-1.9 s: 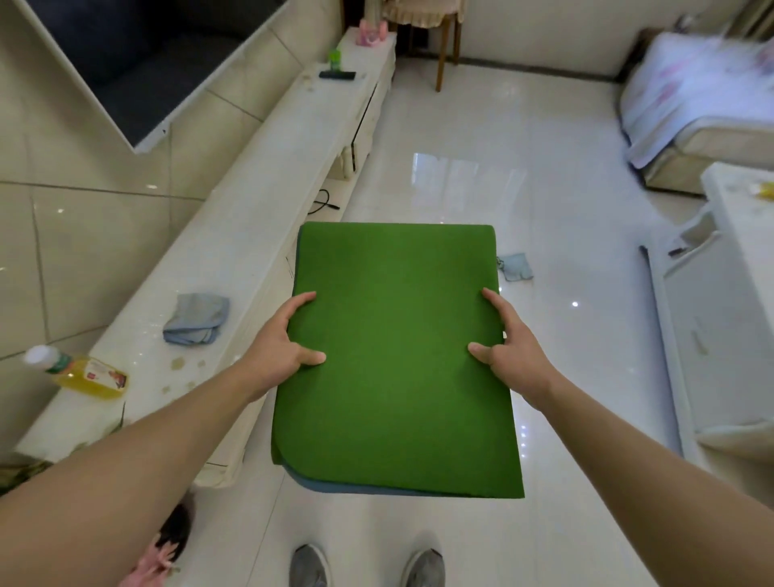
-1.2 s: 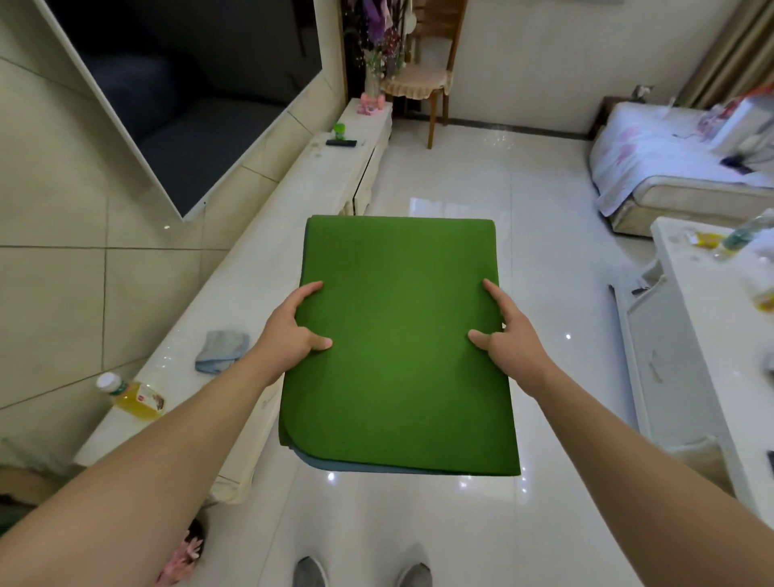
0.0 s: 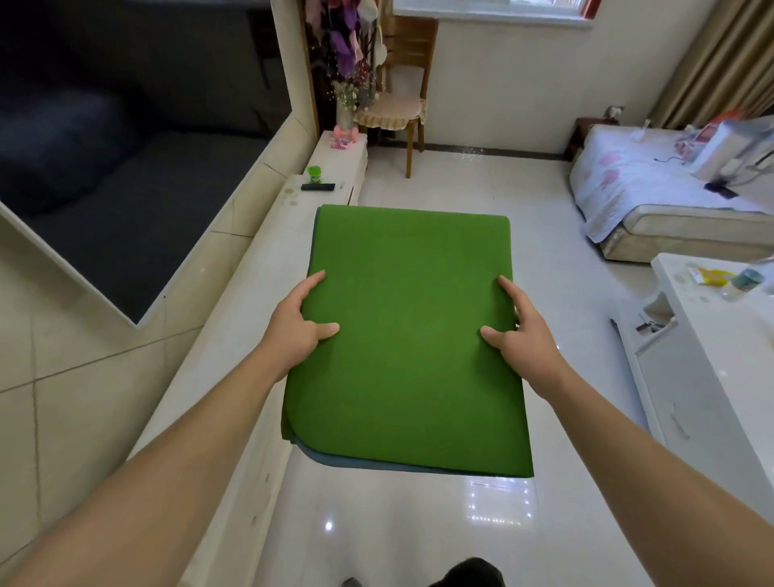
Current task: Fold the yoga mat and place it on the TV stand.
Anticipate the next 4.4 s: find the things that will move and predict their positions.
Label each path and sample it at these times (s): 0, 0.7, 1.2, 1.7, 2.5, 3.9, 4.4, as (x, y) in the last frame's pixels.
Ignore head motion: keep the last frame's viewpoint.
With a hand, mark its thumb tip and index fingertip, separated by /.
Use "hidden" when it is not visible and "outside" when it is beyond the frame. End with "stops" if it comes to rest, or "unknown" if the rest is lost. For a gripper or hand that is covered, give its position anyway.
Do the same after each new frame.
folded green yoga mat: (409, 336) (453, 183) (423, 130) (413, 91) (401, 55) (361, 68) (344, 109)
left hand: (335, 326)/(324, 271) (391, 197)/(379, 162) (377, 150)/(367, 122) (375, 109)/(367, 84) (371, 73)/(361, 54) (338, 80)/(330, 69) (322, 118)/(316, 109)
right hand: (484, 328)/(500, 276) (495, 191)/(502, 154) (461, 139)/(467, 111) (446, 102)/(453, 79) (426, 66)/(430, 48) (379, 74)/(383, 66) (361, 114)/(364, 106)

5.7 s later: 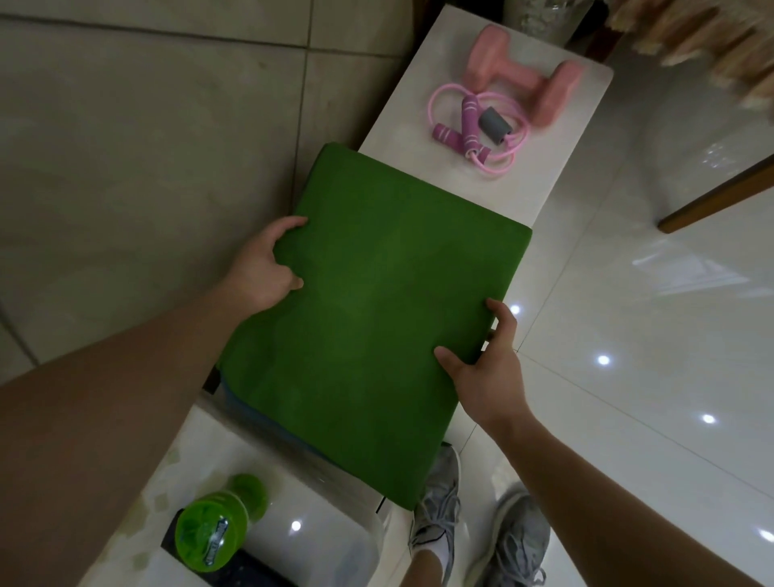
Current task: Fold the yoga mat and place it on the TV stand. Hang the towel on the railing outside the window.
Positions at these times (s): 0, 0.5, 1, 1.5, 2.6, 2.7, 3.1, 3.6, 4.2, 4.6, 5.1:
folded green yoga mat: (377, 317) (380, 318) (380, 320) (378, 322) (391, 356) stops
left hand: (302, 282)/(305, 217) (307, 289)/(311, 227) (309, 292)/(310, 233) (301, 296)/(299, 229) (485, 319)/(403, 225) (568, 344)/(444, 211) unknown
right hand: (438, 348)/(485, 299) (431, 350)/(476, 305) (428, 351)/(474, 307) (436, 353)/(478, 304) outside unknown

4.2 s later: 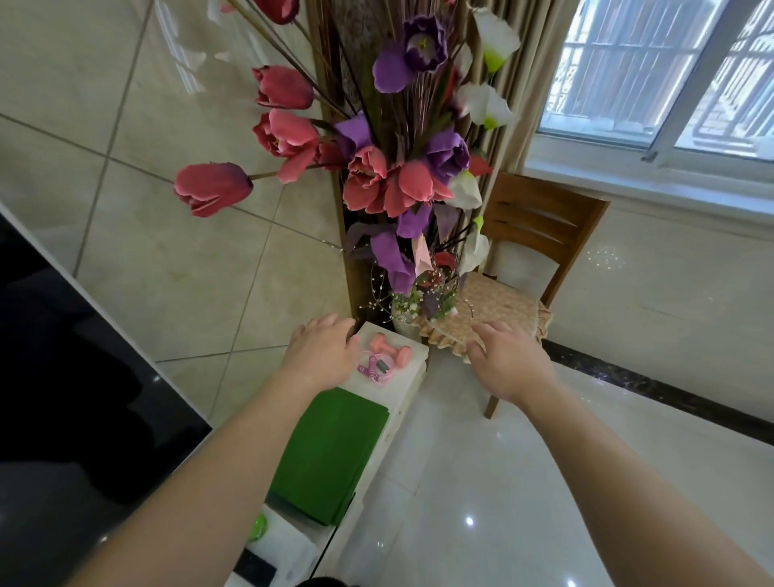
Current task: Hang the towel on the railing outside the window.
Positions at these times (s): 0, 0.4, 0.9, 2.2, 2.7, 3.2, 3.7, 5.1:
left hand: (355, 333)/(352, 318) (347, 319)/(347, 301) (354, 314)/(359, 296) (331, 553)/(323, 500) outside outside unknown
right hand: (471, 336)/(474, 330) (451, 326)/(458, 312) (456, 327)/(466, 313) (496, 557)/(499, 530) outside outside outside unknown

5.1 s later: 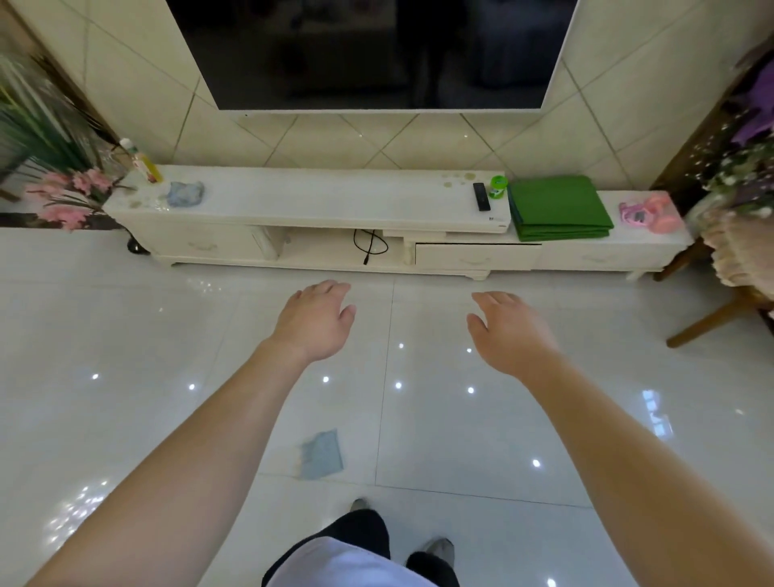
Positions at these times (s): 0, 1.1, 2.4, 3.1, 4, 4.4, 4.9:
small gray-blue towel: (322, 454) (322, 454) (322, 454) (327, 454) (328, 449) (334, 433) (346, 408)
left hand: (349, 304)/(345, 282) (209, 320)/(219, 304) (308, 422)/(314, 415) (311, 453)/(329, 444) (322, 440)/(324, 438) (326, 424)/(329, 423) (338, 398)/(341, 397)
right hand: (474, 313)/(477, 292) (297, 342)/(317, 328) (347, 438)/(355, 432) (355, 457)/(360, 456) (358, 451)/(363, 452) (364, 442)/(370, 443) (383, 415)/(392, 410)

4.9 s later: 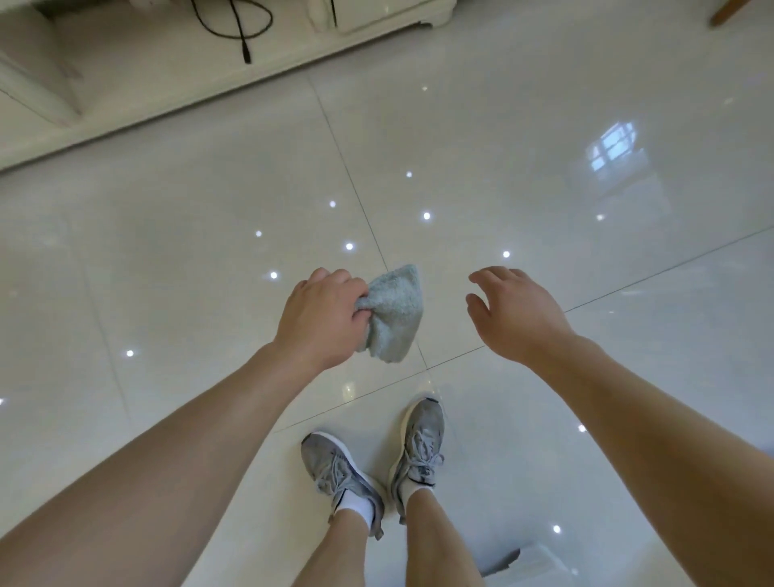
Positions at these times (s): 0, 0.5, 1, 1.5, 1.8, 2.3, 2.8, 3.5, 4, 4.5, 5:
small gray-blue towel: (392, 311) (446, 234) hidden hidden hidden hidden hidden hidden hidden hidden hidden
left hand: (364, 301)/(365, 296) (392, 213)/(397, 207) unknown
right hand: (473, 290)/(473, 272) (608, 216)/(596, 181) unknown

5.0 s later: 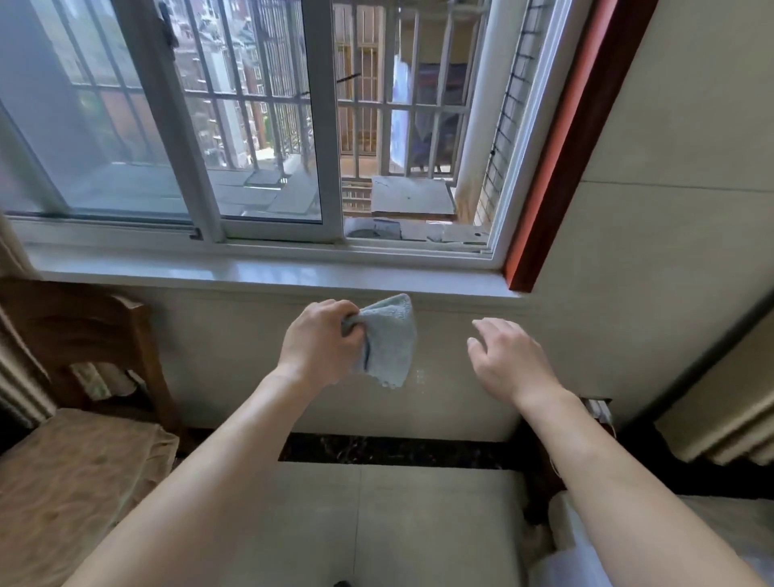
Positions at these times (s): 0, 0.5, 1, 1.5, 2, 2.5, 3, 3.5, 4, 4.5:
small gray-blue towel: (387, 339) (393, 253) (413, 208) (411, 183) (414, 152) (421, 108) (424, 96) stops
left hand: (356, 323)/(361, 321) (370, 240)/(374, 241) (396, 199)/(397, 201) (396, 174)/(397, 177) (399, 146)/(401, 148) (406, 98)/(409, 99) (409, 85)/(412, 84) (419, 87)/(424, 85) (427, 92)/(413, 69) (420, 95)/(423, 87)
right hand: (473, 339)/(476, 329) (452, 261)/(455, 264) (455, 213)/(454, 219) (450, 181)/(448, 184) (452, 151)/(452, 157) (457, 109)/(458, 112) (459, 93)/(459, 89) (431, 87)/(432, 85) (441, 90)/(437, 92) (438, 94)/(440, 91)

